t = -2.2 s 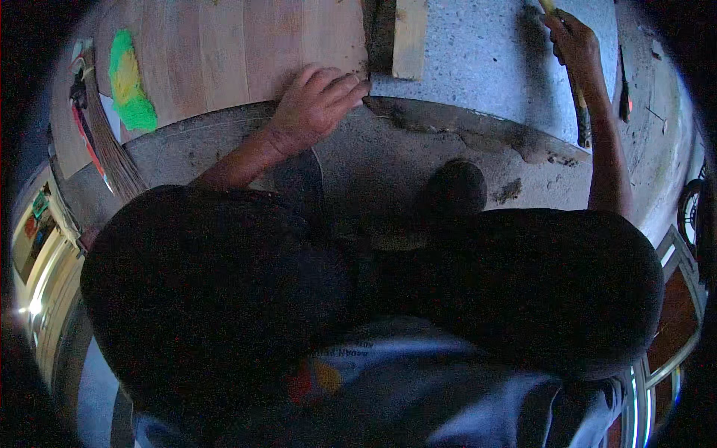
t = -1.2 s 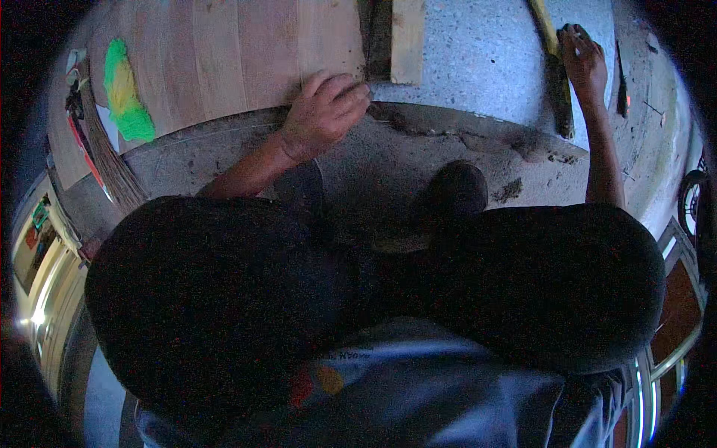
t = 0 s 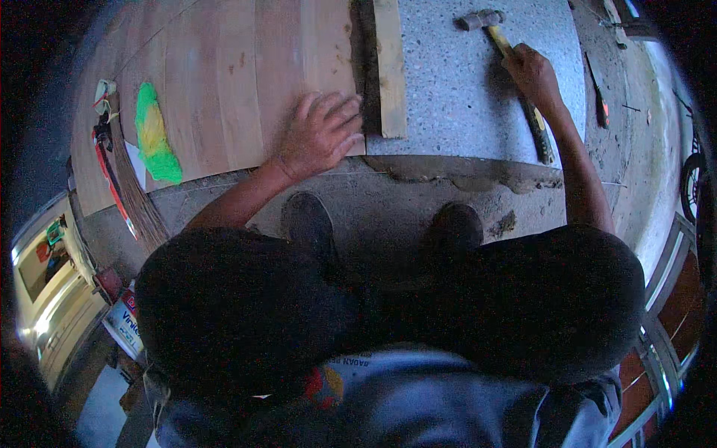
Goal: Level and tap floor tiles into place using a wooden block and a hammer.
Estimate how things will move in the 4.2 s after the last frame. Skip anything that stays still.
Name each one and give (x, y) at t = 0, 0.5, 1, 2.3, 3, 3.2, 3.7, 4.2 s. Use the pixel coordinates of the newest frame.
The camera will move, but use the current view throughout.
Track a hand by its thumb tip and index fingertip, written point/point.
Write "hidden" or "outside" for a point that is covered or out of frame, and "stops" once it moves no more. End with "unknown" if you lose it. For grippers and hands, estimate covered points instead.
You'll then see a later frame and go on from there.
yellow-handled hammer: (520, 76) (516, 82) (475, 26) (508, 63) (540, 90) stops
long wooden block: (390, 54) (390, 54) (387, 22) (384, 28) stops
left hand: (354, 138)/(356, 119) (371, 120)/(370, 90) (393, 84)/(394, 50) (385, 66)/(383, 37) (356, 18)/(355, 0) (355, 19)/outside (355, 4)/outside outside
right hand: (502, 58)/(513, 58) (501, 62)/(504, 64) (456, 29)/(446, 2) (488, 45)/(487, 36) (578, 79)/(581, 83) stops

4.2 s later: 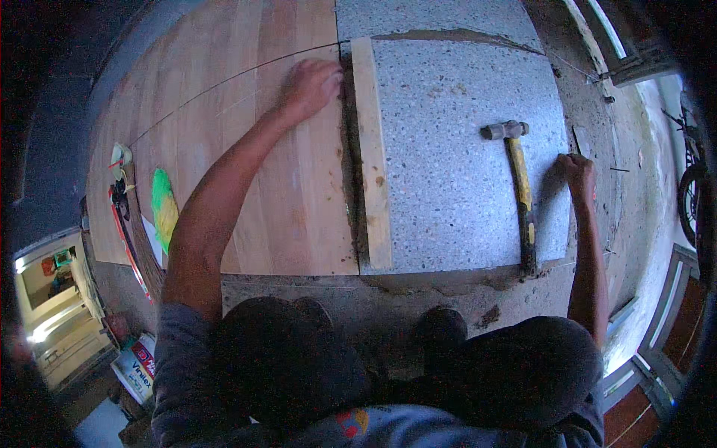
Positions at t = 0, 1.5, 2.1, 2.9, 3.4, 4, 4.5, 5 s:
left hand: (337, 79)/(337, 66) (325, 62)/(339, 46) (346, 285)/(358, 272) (459, 126)/(470, 100) (496, 106)/(488, 85) (489, 106)/(484, 86) stops
right hand: (563, 157)/(566, 158) (568, 155)/(568, 158) (573, 139)/(574, 145) (552, 153)/(557, 161) (549, 154)/(553, 165) (537, 81)/(536, 68) (536, 69)/(535, 53) (506, 170)/(513, 169)

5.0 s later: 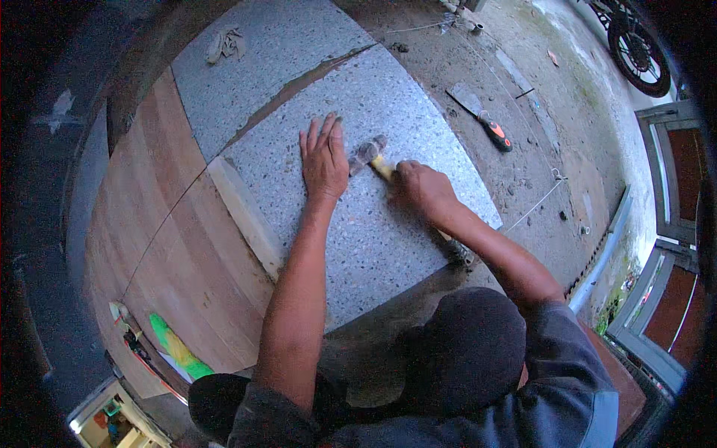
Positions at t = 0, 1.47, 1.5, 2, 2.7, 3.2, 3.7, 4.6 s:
yellow-handled hammer: (412, 198) (404, 72) (409, 71) (449, 71) (431, 91) (447, 82) (442, 73) (474, 150)
left hand: (341, 136)/(337, 120) (382, 155)/(348, 116) (382, 155)/(348, 116) (382, 155)/(347, 117) (412, 154)/(386, 126) (410, 157)/(385, 128) (410, 158)/(385, 129) (407, 153)/(384, 126)
right hand: (394, 184)/(403, 176) (383, 44)/(387, 65) (384, 44)/(389, 66) (430, 39)/(431, 57) (405, 63)/(402, 71) (427, 58)/(433, 78) (426, 52)/(430, 75) (472, 78)/(460, 96)

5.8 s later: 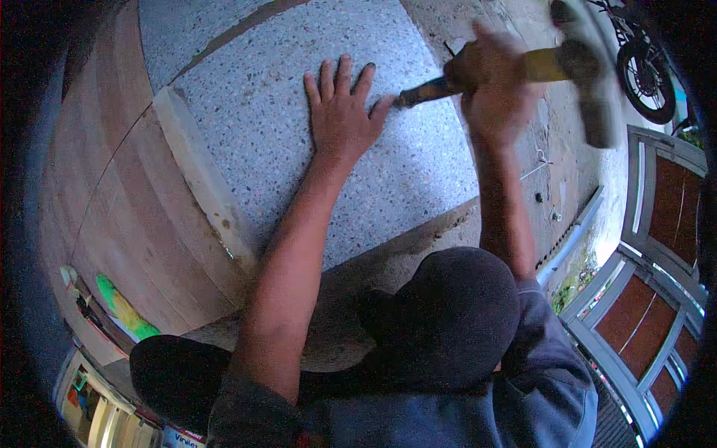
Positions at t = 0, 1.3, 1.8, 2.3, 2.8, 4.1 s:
yellow-handled hammer: (493, 73) (495, 82) (505, 95) (468, 102) (413, 89) (443, 133)
left hand: (390, 99)/(369, 66) (389, 99)/(368, 67) (387, 97)/(365, 63) (345, 117)/(317, 91) (335, 122)/(318, 93) (330, 114)/(312, 85)
right hand: (482, 35)/(474, 58) (488, 50)/(478, 57) (500, 82)/(484, 103) (435, 80)/(427, 67) (361, 63)/(354, 59) (444, 100)/(430, 101)

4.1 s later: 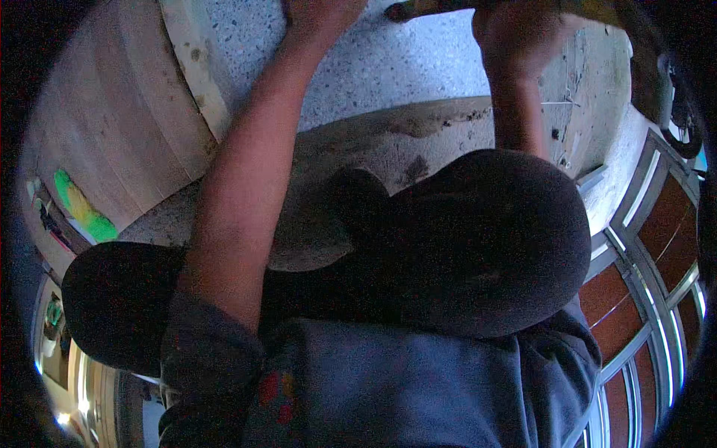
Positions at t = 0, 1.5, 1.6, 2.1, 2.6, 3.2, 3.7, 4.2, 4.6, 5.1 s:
yellow-handled hammer: (493, 4) outside outside (407, 7) (381, 15) stops
long wooden block: (193, 50) (193, 50) (193, 50) (193, 50) (224, 15) outside outside outside outside (246, 10)
left hand: outside (236, 176)/(242, 151) (238, 177)/(242, 151) (241, 180)/(244, 153) (165, 1)/outside outside outside (168, 15)/outside (184, 20)/outside (201, 45)/(187, 20)
right hand: outside outside outside outside (176, 13)/outside outside outside outside outside (206, 5)/outside

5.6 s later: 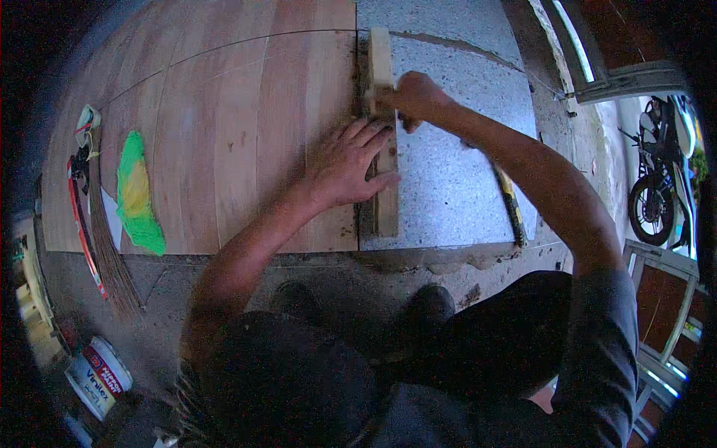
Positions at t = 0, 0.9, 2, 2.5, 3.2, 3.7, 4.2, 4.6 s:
yellow-handled hammer: (504, 185) (473, 152) (449, 155) (448, 153) (448, 154) (505, 186) (584, 197) (561, 198)
long wooden block: (384, 129) (380, 130) (378, 131) (379, 132) (379, 133) (376, 133) (449, 142) (455, 127)
left hand: (394, 177)/(386, 129) (389, 183)/(387, 130) (386, 185)/(379, 137) (388, 185)/(380, 137) (385, 184)/(379, 137) (356, 141)/(385, 118) (430, 143)/(443, 125) (456, 138)/(456, 115)
right hand: (392, 112)/(390, 107) (441, 135)/(447, 126) (410, 135)/(416, 125) (408, 132)/(413, 126) (403, 130)/(412, 126) (474, 161)/(477, 156) (574, 162)/(567, 162) (540, 158)/(539, 160)

